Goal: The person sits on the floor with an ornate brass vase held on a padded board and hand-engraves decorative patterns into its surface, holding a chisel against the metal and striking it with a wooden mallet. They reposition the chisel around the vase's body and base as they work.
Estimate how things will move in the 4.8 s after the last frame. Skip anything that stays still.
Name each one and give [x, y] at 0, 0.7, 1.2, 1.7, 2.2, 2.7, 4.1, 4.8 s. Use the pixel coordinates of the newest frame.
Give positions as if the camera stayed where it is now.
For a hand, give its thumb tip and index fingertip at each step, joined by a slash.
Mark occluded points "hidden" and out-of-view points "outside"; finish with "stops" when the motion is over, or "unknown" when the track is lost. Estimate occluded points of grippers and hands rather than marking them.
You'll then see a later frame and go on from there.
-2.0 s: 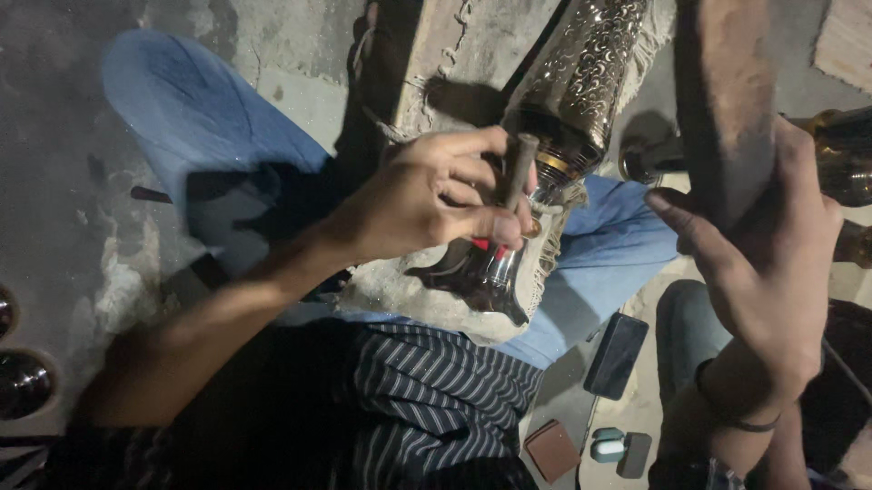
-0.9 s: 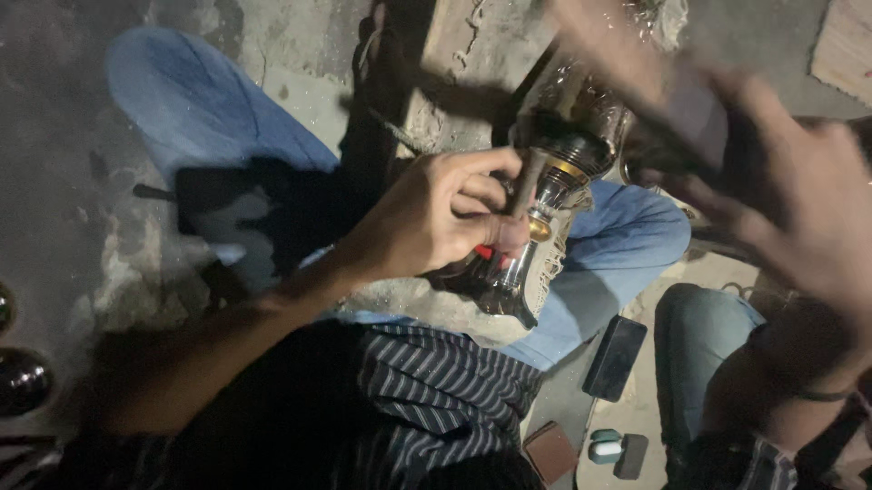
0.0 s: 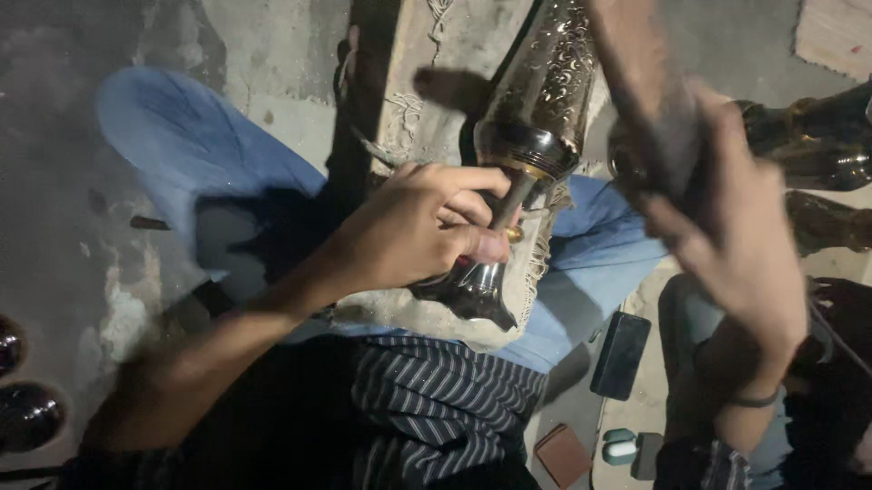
metal engraving chisel: [510, 207] [482, 159] [566, 143] [595, 248] [600, 239] [597, 235] [590, 237] [568, 221]
wooden mallet stick: [651, 95] [620, 221] [443, 420] [661, 260] [627, 221] [601, 239] [630, 236] [670, 171]
left hand: [505, 248]/[511, 210] [503, 212]/[505, 178] [574, 205]/[579, 162] [558, 263]/[618, 231] [568, 252]/[626, 215] [559, 250]/[576, 237] [553, 243]/[591, 233] [536, 239]/[571, 209]
right hand: [618, 222]/[617, 126] [569, 299]/[604, 257] [502, 335]/[489, 312] [603, 287]/[636, 275] [590, 256]/[629, 232] [567, 273]/[611, 224] [579, 266]/[639, 230] [617, 223]/[660, 142]

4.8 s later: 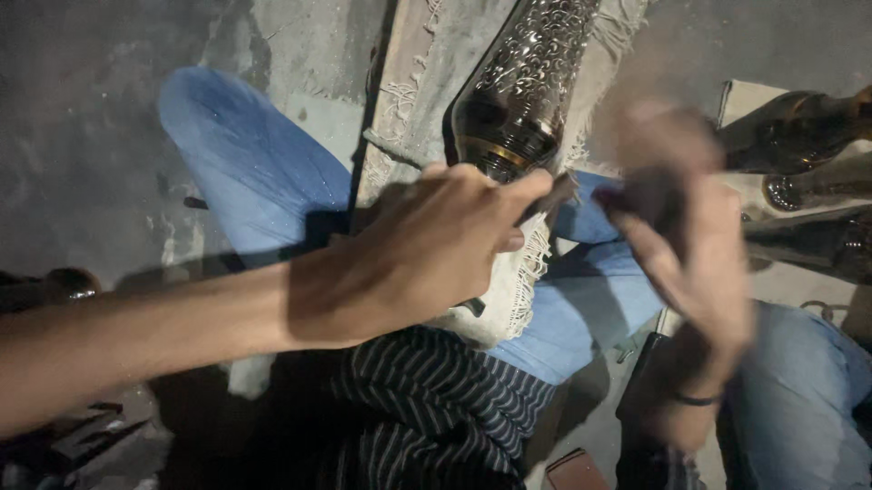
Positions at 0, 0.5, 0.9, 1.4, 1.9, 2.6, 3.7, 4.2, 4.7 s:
metal engraving chisel: [534, 206] [525, 202] [554, 216] [554, 237] [552, 269] [555, 238] [536, 209] [482, 185] [515, 200]
wooden mallet stick: [657, 157] [600, 152] [691, 177] [619, 224] [672, 277] [679, 243] [720, 136] [594, 106] [631, 152]
left hand: [499, 223]/[539, 193] [501, 231]/[528, 189] [505, 239]/[545, 205] [520, 252]/[563, 224] [508, 268]/[562, 252] [525, 262]/[574, 212] [513, 237]/[547, 188] [484, 221]/[468, 211] [502, 231]/[515, 208]
right hand: [606, 217]/[638, 123] [643, 222]/[643, 120] [614, 227]/[698, 134] [581, 273]/[649, 226] [568, 286]/[630, 256] [594, 267]/[662, 241] [620, 217]/[683, 137] [633, 176]/[591, 73] [606, 193]/[649, 83]

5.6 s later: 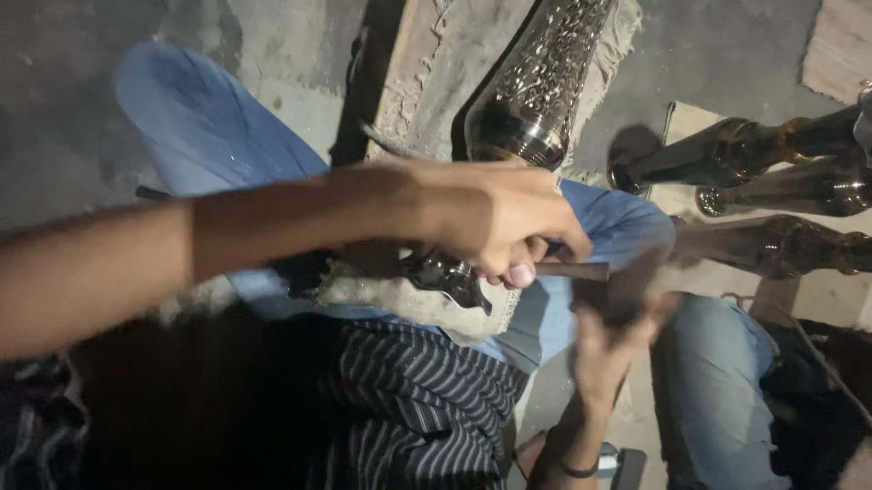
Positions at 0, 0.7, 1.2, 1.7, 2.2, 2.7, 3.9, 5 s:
metal engraving chisel: [556, 269] [559, 259] [548, 233] [531, 204] [484, 181] [440, 163] [542, 227] [539, 224]
wooden mallet stick: [634, 283] [739, 268] [631, 215] [660, 170] [512, 50] [608, 66] [680, 230] [653, 224]
left hand: [518, 277]/[562, 263] [520, 269]/[579, 249] [524, 251]/[565, 215] [518, 226]/[548, 180] [484, 201]/[482, 179] [464, 192]/[454, 191] [515, 249]/[562, 205] [505, 216]/[562, 201]
right hand: [579, 292]/[649, 269] [618, 283]/[736, 272] [622, 278]/[678, 217] [622, 230]/[672, 143] [623, 183]/[540, 73] [615, 150]/[637, 27] [616, 267]/[712, 189] [658, 284]/[701, 177]

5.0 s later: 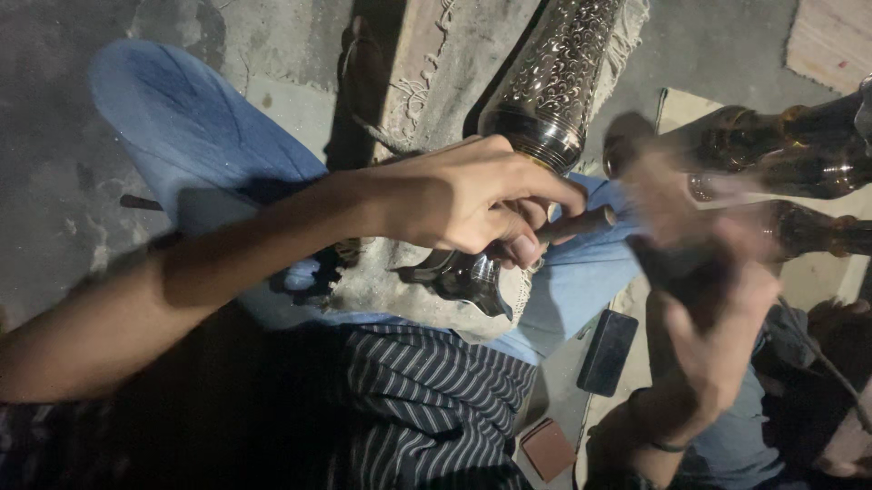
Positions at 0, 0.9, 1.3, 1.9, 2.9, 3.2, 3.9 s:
metal engraving chisel: [561, 229] [514, 191] [460, 185] [443, 199] [507, 197] [525, 200] [535, 207]
wooden mallet stick: [674, 225] [714, 82] [504, 109] [389, 36] [509, 359] [756, 283] [704, 123]
left hand: [527, 222]/[583, 204] [499, 216]/[515, 190] [477, 211]/[470, 197] [464, 214]/[448, 208] [503, 236]/[508, 202] [519, 238]/[536, 200] [518, 232]/[547, 200]
right hand: [674, 281]/[733, 182] [625, 165]/[686, 73] [624, 125]/[563, 38] [557, 72]/[477, 8] [500, 345]/[533, 308] [627, 304]/[653, 265] [649, 219]/[687, 136]

